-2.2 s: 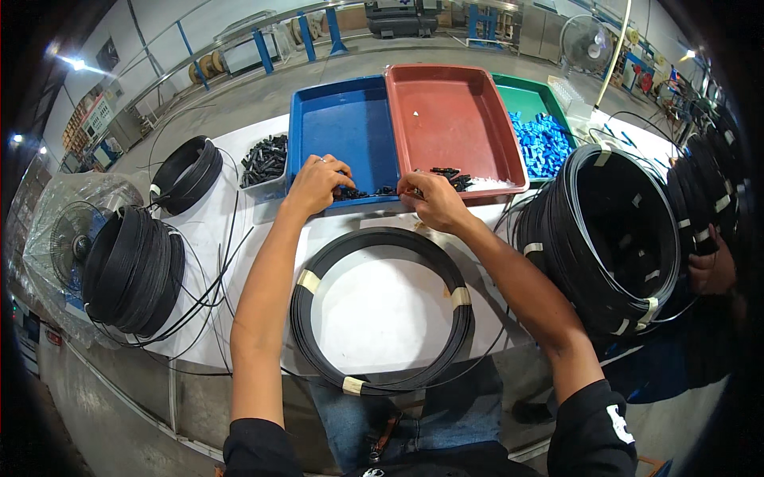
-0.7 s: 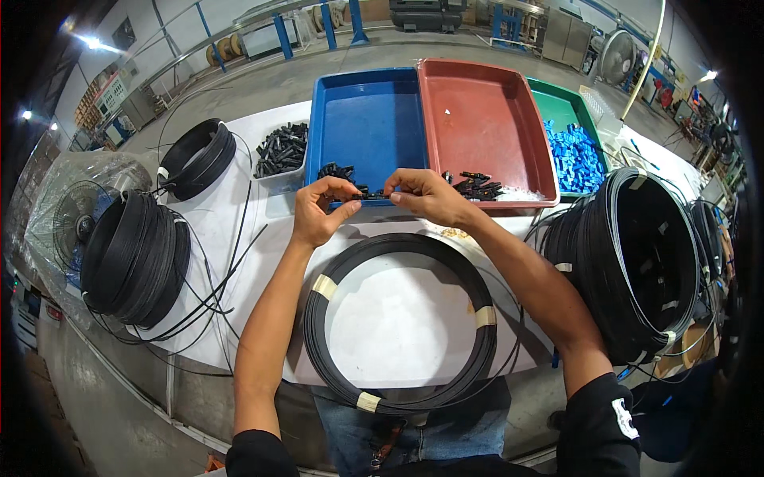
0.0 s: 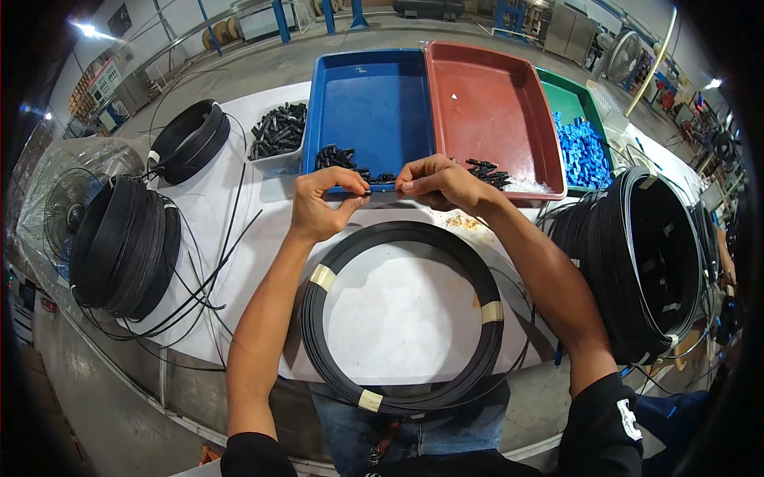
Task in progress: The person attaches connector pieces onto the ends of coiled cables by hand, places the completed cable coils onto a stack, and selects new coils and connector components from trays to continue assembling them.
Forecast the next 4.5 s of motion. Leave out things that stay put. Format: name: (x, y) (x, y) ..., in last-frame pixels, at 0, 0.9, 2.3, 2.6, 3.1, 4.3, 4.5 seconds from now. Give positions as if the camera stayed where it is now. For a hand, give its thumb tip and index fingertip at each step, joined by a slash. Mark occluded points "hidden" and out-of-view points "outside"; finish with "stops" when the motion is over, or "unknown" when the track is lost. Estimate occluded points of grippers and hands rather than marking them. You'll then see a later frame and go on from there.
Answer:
short black connector boot: (364, 191) (370, 196) (370, 207) (359, 210) hidden hidden hidden
left hand: (362, 199)/(359, 195) (368, 204)/(364, 198) (366, 211)/(368, 207) (348, 215)/(352, 209) (440, 161)/(454, 156) (460, 164)/(475, 152) (461, 157)/(479, 151)
right hand: (401, 188)/(399, 194) (395, 194)/(392, 200) (381, 213)/(379, 205) (369, 220)/(369, 209) (372, 217)/(371, 211) (365, 219)/(361, 204) (368, 217)/(364, 204)

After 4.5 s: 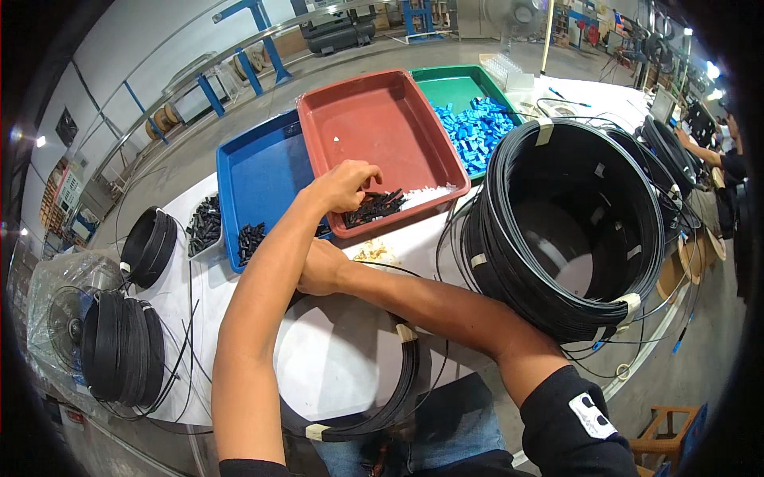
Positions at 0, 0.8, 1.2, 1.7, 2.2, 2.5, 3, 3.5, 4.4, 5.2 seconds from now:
long black connector body: (364, 188) (252, 221) (253, 257) (256, 269) (264, 273) (265, 274) (272, 277) (273, 279) stops
left hand: (361, 191)/(378, 178) (260, 230)/(252, 205) (261, 258)/(250, 242) (265, 269)/(252, 254) (270, 273)/(270, 263) (270, 275)/(271, 264) (271, 277)/(275, 269) (271, 278)/(277, 271) (279, 281)/(277, 271) (282, 285)/(278, 275)
right hand: (291, 277)/(286, 266) (299, 258)/(295, 251) (300, 255)/(296, 247) (301, 259)/(298, 253) (299, 262)/(292, 256) (296, 265)/(289, 259) (299, 267)/(297, 262) (297, 271)/(295, 269) stops

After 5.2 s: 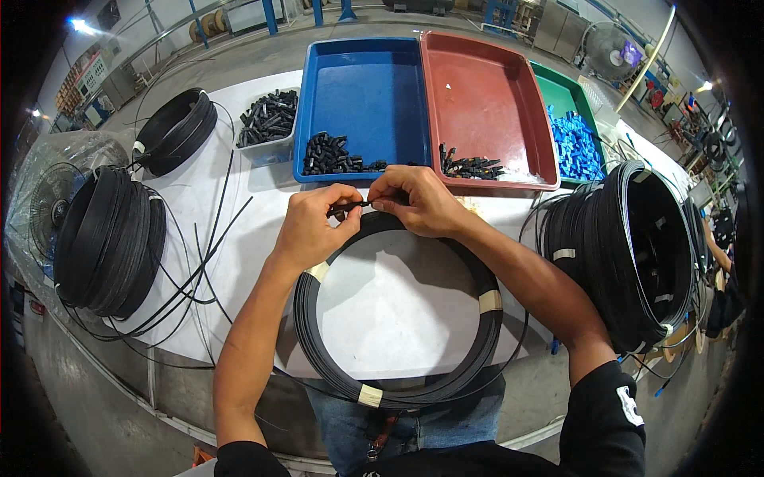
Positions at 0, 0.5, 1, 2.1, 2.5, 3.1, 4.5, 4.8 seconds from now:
left hand: (357, 211)/(355, 198) (351, 204)/(348, 196) (344, 200)/(342, 190) (353, 209)/(353, 197) (354, 212)/(346, 204) (356, 210)/(345, 202) (340, 222)/(333, 232) (337, 224)/(330, 230)
right hand: (378, 206)/(375, 198) (373, 215)/(377, 191) (390, 196)/(391, 183) (376, 206)/(382, 203) (386, 205)/(378, 202) stops

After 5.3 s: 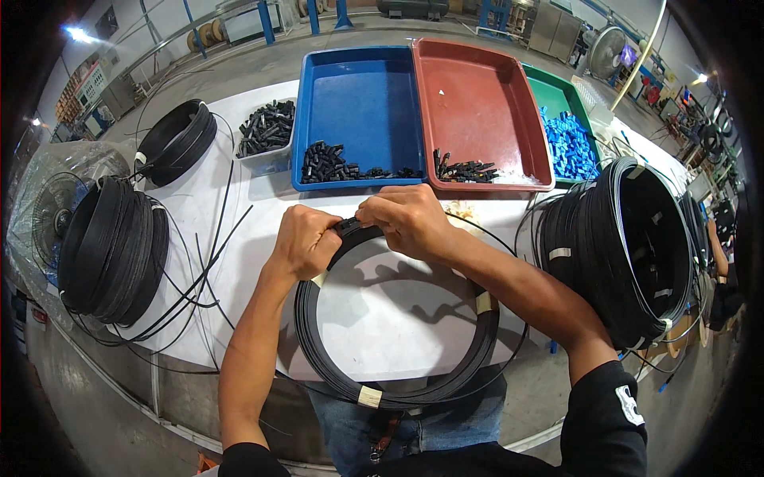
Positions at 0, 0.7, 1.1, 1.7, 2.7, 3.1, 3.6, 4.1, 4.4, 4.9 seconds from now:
long black connector body: (345, 224) (355, 228) (348, 227) (353, 207) (305, 188) hidden hidden hidden hidden hidden
long black connector body: hidden hidden hidden hidden hidden hidden (461, 158) (453, 121) (349, 128) (322, 168)
left hand: (337, 238)/(329, 239) (344, 244)/(331, 247) (336, 240)/(328, 240) (357, 220)/(357, 193) (313, 190)/(314, 175) (390, 152)/(400, 142) (456, 163)/(462, 148) (454, 124)/(452, 106) (354, 129)/(343, 104) (331, 179)/(319, 155)
right hand: (380, 221)/(373, 218) (372, 232)/(367, 222) (372, 222)/(369, 222) (363, 216)/(370, 208) (371, 199)/(367, 193) (374, 207)/(365, 197) (367, 213)/(365, 200) (384, 205)/(373, 189) (411, 194)/(404, 191) (418, 182)/(415, 176)

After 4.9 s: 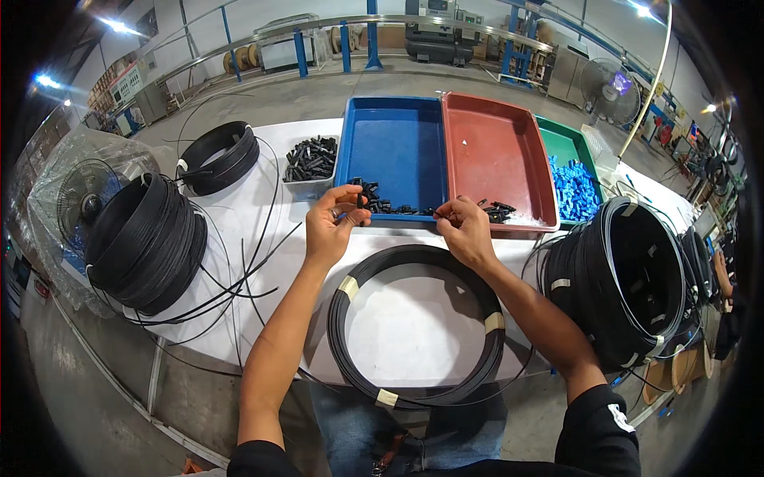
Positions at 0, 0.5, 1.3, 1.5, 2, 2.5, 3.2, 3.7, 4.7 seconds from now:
long black connector body: (359, 202) (373, 221) (388, 236) (391, 239) (394, 246) (399, 245) (398, 247) (387, 242) (388, 248)
left hand: (366, 211)/(358, 190) (379, 227)/(359, 199) (377, 236)/(369, 221) (380, 237)/(374, 224) (382, 240)/(377, 237) (389, 244)/(394, 242) (383, 249)/(391, 249) (392, 250)/(389, 233) (389, 253)/(369, 241)
right hand: (440, 221)/(436, 216) (420, 226)/(415, 220) (416, 240)/(412, 238) (417, 246)/(413, 243) (414, 253)/(410, 248) (414, 250)/(412, 245) (417, 254)/(415, 248) (413, 250)/(415, 243) (418, 253)/(420, 240)

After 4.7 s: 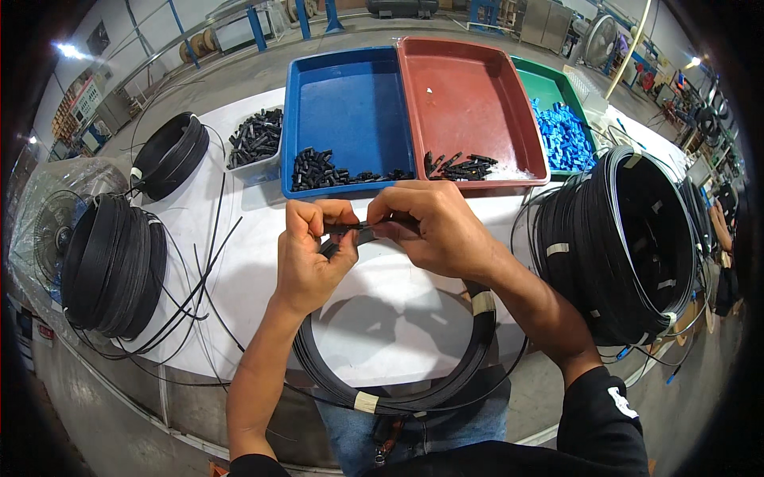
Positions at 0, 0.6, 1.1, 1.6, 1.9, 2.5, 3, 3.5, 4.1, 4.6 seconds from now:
long black connector body: (344, 228) (341, 231) (340, 233) (341, 237) (339, 235) (340, 234) (348, 240) (350, 245) (344, 237) (351, 252)
left hand: (347, 233)/(318, 225) (351, 233)/(317, 225) (351, 235)/(315, 227) (353, 240)/(318, 234) (353, 240)/(315, 231) (355, 241)/(314, 228) (362, 245)/(321, 231) (364, 247)/(324, 234) (335, 246)/(322, 232) (337, 263)/(334, 249)
right hand: (378, 231)/(378, 216) (380, 229)/(364, 217) (377, 233)/(371, 222) (376, 237)/(373, 227) (375, 238)/(372, 225) (391, 240)/(391, 223) (384, 242)/(383, 242) (391, 245)/(392, 247) (379, 236)/(379, 227) (383, 253)/(376, 249)

